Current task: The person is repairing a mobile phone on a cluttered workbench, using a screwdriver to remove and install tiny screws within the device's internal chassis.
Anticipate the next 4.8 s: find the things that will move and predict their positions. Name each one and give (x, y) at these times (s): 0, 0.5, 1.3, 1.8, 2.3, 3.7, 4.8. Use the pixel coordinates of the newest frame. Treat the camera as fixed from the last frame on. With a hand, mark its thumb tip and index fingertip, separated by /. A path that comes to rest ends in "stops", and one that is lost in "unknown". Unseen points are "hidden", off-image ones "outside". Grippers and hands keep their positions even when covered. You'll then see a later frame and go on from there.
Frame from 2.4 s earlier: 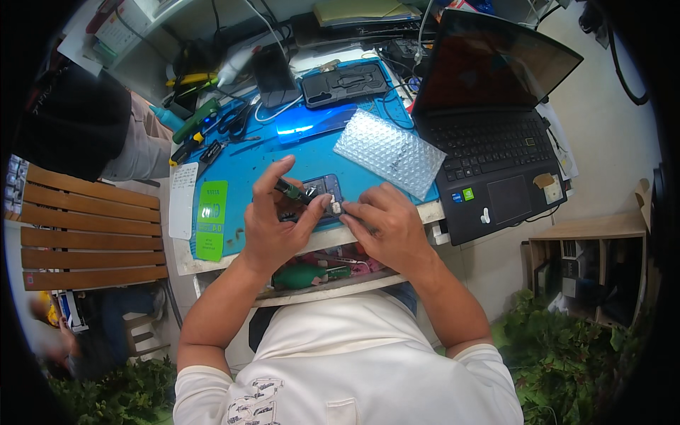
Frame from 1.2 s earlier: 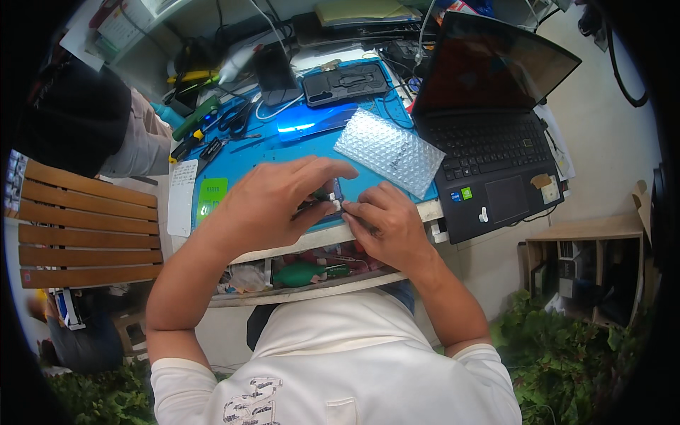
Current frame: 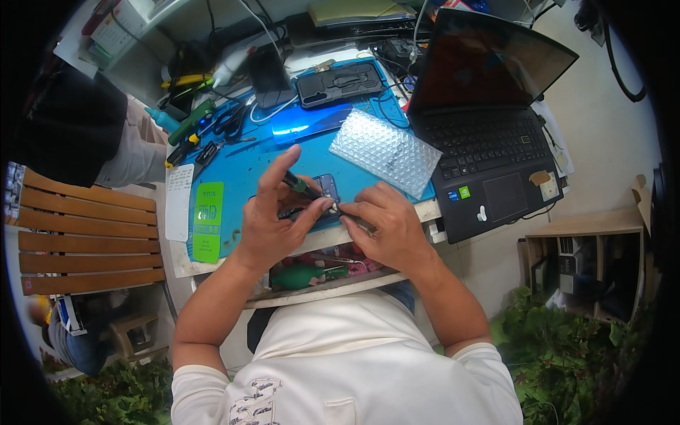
black and green precision screwdriver: (307, 190) (318, 200) hidden hidden (260, 173) (236, 126) (253, 143)
left hand: (322, 203)/(294, 146) (331, 210)/(320, 168) (316, 211)/(349, 181) (324, 210)/(354, 185) (285, 181)/(271, 151) (255, 136)/(220, 100) (272, 151)/(230, 108)
right hand: (347, 220)/(345, 209) (347, 220)/(344, 209) (344, 224)/(341, 211) (344, 223)/(343, 210) (344, 217)/(342, 205) (348, 217)/(344, 202) (329, 191)/(330, 184)

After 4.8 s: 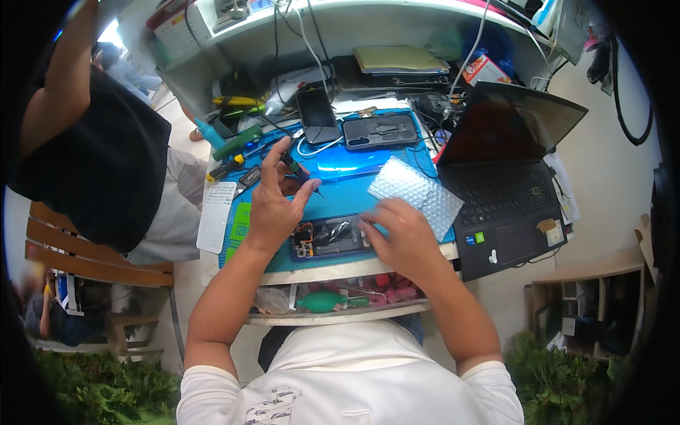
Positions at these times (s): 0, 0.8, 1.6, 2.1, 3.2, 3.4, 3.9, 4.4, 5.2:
black and green precision screwdriver: (301, 174) (308, 174) (337, 195) (339, 194) (340, 194) (340, 194) (341, 193) (344, 197) (348, 213)
left hand: (316, 184)/(284, 138) (324, 187)/(295, 141) (357, 202)/(328, 163) (358, 200)/(329, 160) (358, 203)/(329, 160) (357, 203)/(328, 159) (360, 204)/(331, 158) (363, 212)/(331, 158) (362, 224)/(340, 179)
right hand: (363, 227)/(365, 221) (338, 206)/(339, 202) (370, 252)/(372, 235) (374, 249)/(370, 237) (373, 249)/(370, 238) (373, 251)/(370, 237) (370, 244)/(374, 235) (373, 244)/(375, 236) (365, 256)/(372, 236)

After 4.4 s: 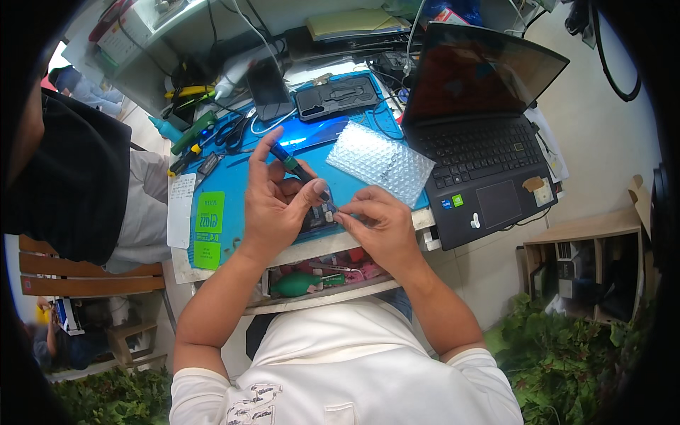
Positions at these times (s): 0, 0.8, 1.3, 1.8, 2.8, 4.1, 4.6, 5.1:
black and green precision screwdriver: (299, 171) (304, 188) (306, 189) (310, 193) hidden hidden hidden (215, 214)
left hand: (321, 185)/(281, 132) (323, 198)/(287, 152) (324, 199)/(292, 155) (328, 203)/(299, 161) (320, 209)/(326, 196) (329, 202)/(344, 189) (330, 202)/(344, 187) (221, 212)/(200, 172)
right hand: (338, 219)/(340, 209) (333, 232)/(338, 210) (332, 231)/(336, 211) (332, 231)/(336, 211) (333, 231)/(337, 214) stops

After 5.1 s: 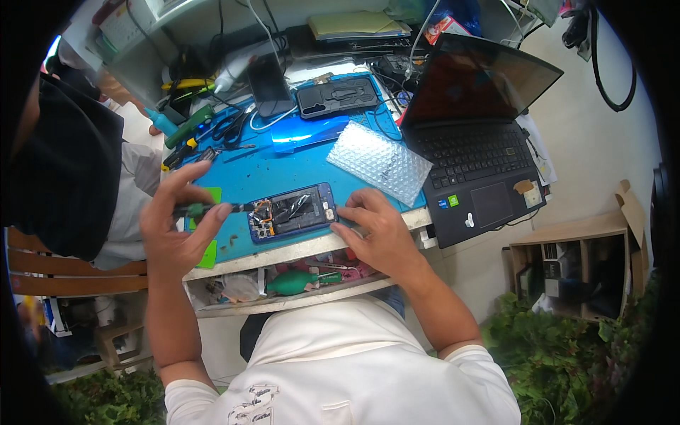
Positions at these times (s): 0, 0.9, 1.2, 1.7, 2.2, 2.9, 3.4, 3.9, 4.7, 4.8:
black and green precision screwdriver: (216, 209) (174, 271) (182, 259) (201, 199) (257, 152) (229, 162) (231, 186) stops
left hand: (220, 208)/(202, 165) (171, 265)/(143, 236) (186, 262)/(150, 234) (210, 207)/(183, 162) (271, 169)/(230, 112) (250, 167)/(205, 127) (251, 177)/(216, 158) (253, 180)/(217, 157) (253, 184)/(212, 160) (253, 184)/(211, 160)
right hand: (336, 228)/(340, 212) (346, 234)/(346, 213) (347, 229)/(347, 209) (337, 221)/(336, 206) (342, 219)/(347, 216) (340, 220)/(340, 205) (332, 227)/(331, 178) stops

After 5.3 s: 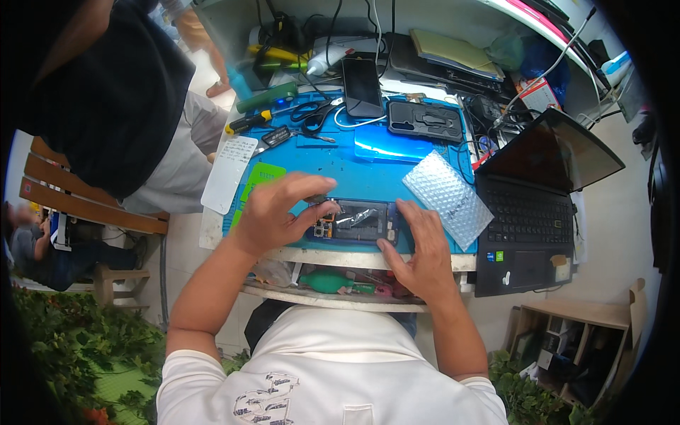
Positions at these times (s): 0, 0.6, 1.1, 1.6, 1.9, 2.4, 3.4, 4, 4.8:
black and green precision screwdriver: (316, 199) hidden hidden (312, 165) (350, 156) (307, 146) (284, 180) (297, 180) (298, 180)
left hand: (332, 207)/(330, 184) (327, 200)/(344, 190) (329, 200)/(340, 187) (330, 188)/(326, 140) (357, 175)/(353, 126) (326, 163)/(292, 111) (299, 184)/(271, 147) (315, 184)/(287, 147) (316, 185)/(287, 148)

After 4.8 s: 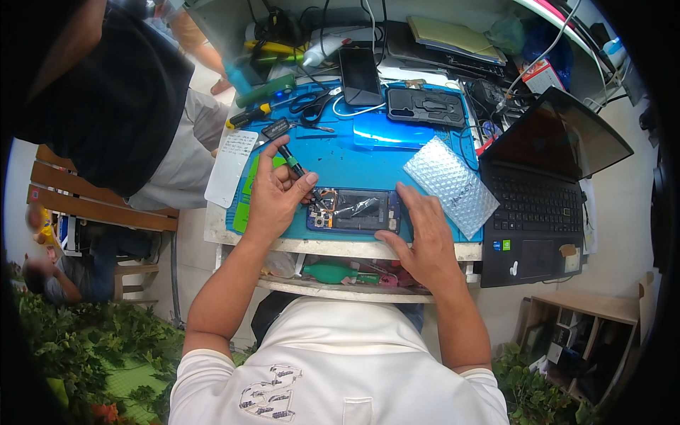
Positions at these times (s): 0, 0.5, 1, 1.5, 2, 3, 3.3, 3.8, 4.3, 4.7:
black and green precision screwdriver: (299, 171) (298, 174) (315, 211) hidden hidden (292, 135) (307, 121) (305, 121) (273, 167) (269, 173)
left hand: (316, 175)/(287, 140) (315, 178)/(283, 140) (325, 216)/(322, 197) (322, 213)/(334, 201) (327, 210)/(342, 203) (308, 147)/(281, 97) (323, 134)/(299, 84) (320, 132)/(294, 84) (291, 169)/(243, 126) (286, 176)/(234, 136)

